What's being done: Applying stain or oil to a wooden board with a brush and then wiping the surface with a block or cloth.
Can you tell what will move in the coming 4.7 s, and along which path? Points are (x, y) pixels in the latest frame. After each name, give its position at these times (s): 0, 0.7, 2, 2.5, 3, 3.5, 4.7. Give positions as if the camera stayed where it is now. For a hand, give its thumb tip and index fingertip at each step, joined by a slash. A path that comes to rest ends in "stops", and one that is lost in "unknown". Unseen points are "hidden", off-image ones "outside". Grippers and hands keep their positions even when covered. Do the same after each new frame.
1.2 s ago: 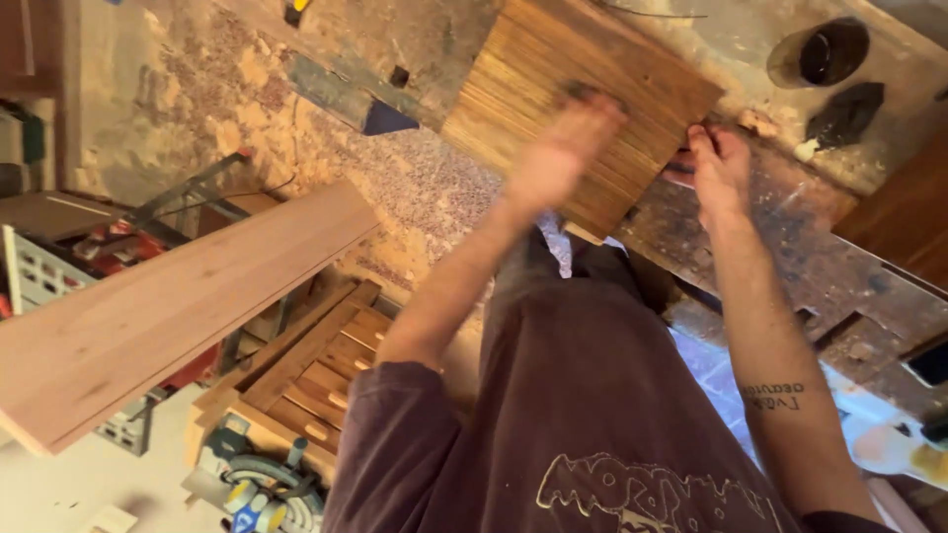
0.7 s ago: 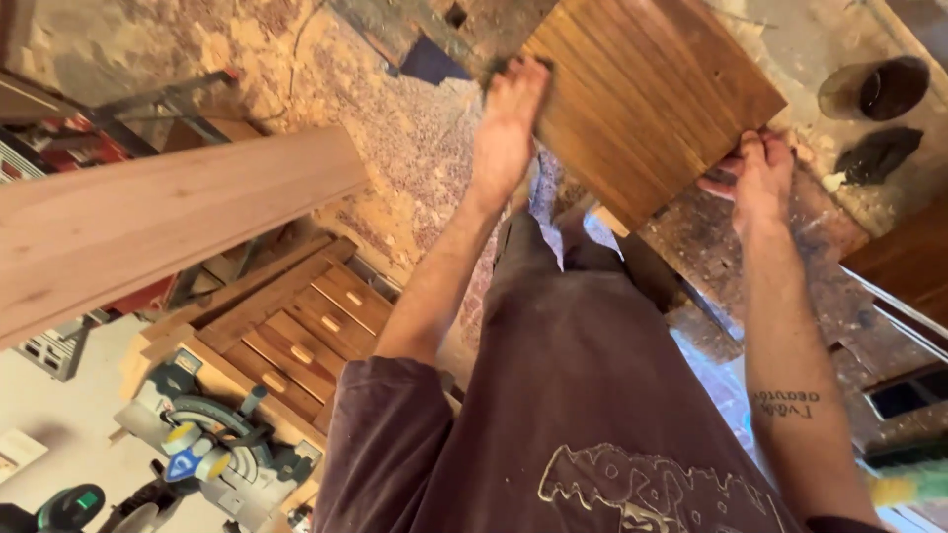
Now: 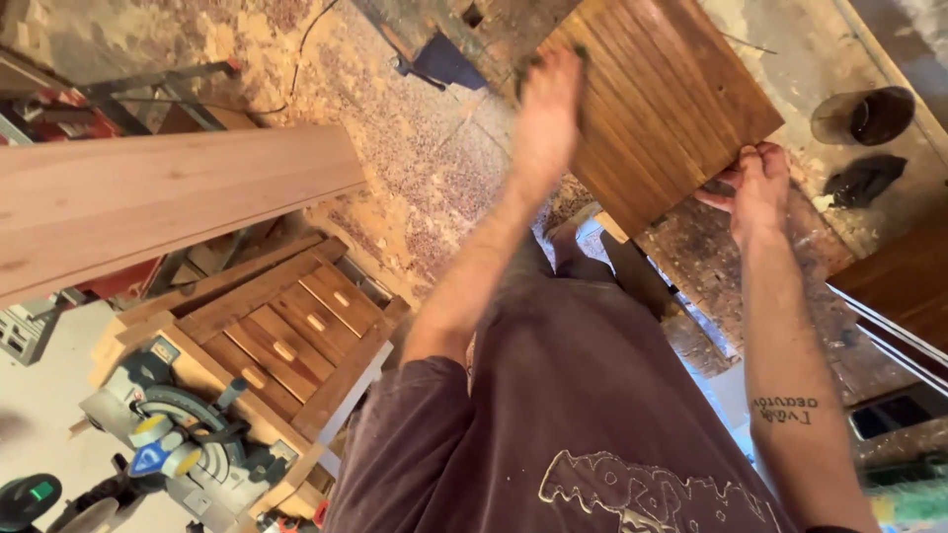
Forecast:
square stained wooden board: (652, 107) (652, 107) (652, 107) (652, 107) (652, 107) (640, 77) (822, 289)
dark sanding pad: (551, 68) (609, 70) (634, 152) (610, 136) outside outside outside
left hand: (551, 107)/(571, 50) (630, 109)/(665, 52) (638, 141)/(656, 123) (608, 129)/(622, 109) outside outside (889, 62)/(840, 50)
right hand: (747, 150)/(749, 150) (747, 156)/(751, 148) (922, 385)/outside (905, 383)/outside (808, 367)/(827, 398) (674, 172)/(687, 173) (838, 464)/(751, 385)

